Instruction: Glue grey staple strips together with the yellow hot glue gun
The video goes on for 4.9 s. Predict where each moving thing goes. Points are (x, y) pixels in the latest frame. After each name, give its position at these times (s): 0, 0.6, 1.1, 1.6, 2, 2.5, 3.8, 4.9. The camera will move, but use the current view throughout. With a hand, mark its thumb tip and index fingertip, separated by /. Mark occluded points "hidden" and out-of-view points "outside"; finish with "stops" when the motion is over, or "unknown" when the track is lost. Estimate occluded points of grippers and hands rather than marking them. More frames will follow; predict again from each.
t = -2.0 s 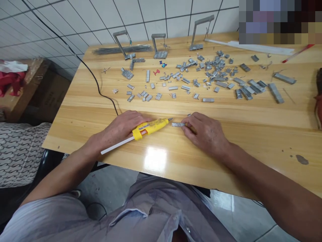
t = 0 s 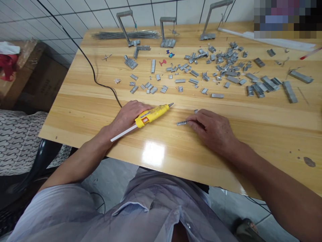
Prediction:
yellow hot glue gun: (151, 116) (151, 124) (158, 129) (161, 129) (163, 129) stops
left hand: (149, 118)/(153, 110) (148, 124)/(150, 118) (152, 127)/(154, 124) (154, 127)/(157, 124) (157, 126)/(156, 124) (157, 127)/(155, 124) (156, 127)/(154, 126) (158, 129)/(155, 127)

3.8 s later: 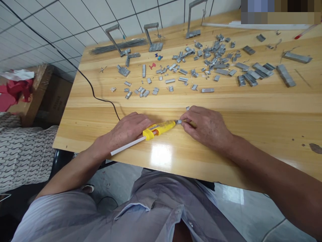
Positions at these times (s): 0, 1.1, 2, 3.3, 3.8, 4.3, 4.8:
yellow hot glue gun: (158, 130) (159, 130) (158, 125) (157, 122) (157, 120) (157, 119) (157, 117)

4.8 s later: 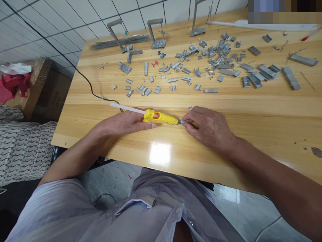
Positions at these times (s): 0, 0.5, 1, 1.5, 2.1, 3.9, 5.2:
yellow hot glue gun: (159, 117) (159, 114) (161, 113) (161, 112) (159, 112) (159, 120) (138, 110)

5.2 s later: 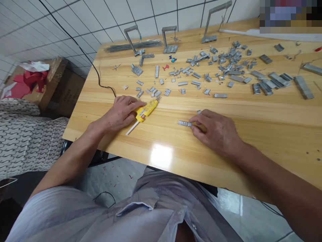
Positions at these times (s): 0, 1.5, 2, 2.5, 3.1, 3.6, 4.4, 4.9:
left hand: (133, 112)/(143, 105) (185, 125)/(185, 124) (185, 123)/(184, 124) (186, 125)/(184, 124) stops

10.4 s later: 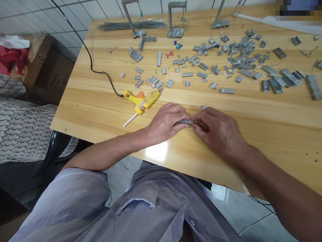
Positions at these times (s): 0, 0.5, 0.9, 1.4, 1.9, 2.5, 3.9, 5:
grey staple strip: (187, 122) (188, 122) (187, 122) (187, 122) (188, 120) (190, 119) (195, 115) (193, 117)
left hand: (189, 124)/(189, 121) (190, 124)/(190, 121) (189, 124)/(190, 119) (186, 123)/(188, 121) (184, 124)/(186, 117) (186, 122)/(185, 118) (183, 114)/(183, 117) (189, 122)/(189, 113)
right hand: (195, 122)/(193, 122) (197, 123)/(195, 121) (198, 122)/(195, 121) (197, 123)/(194, 119) (197, 121)/(193, 119) (198, 120)/(193, 118) (204, 116)/(198, 112) (198, 119)/(194, 116)

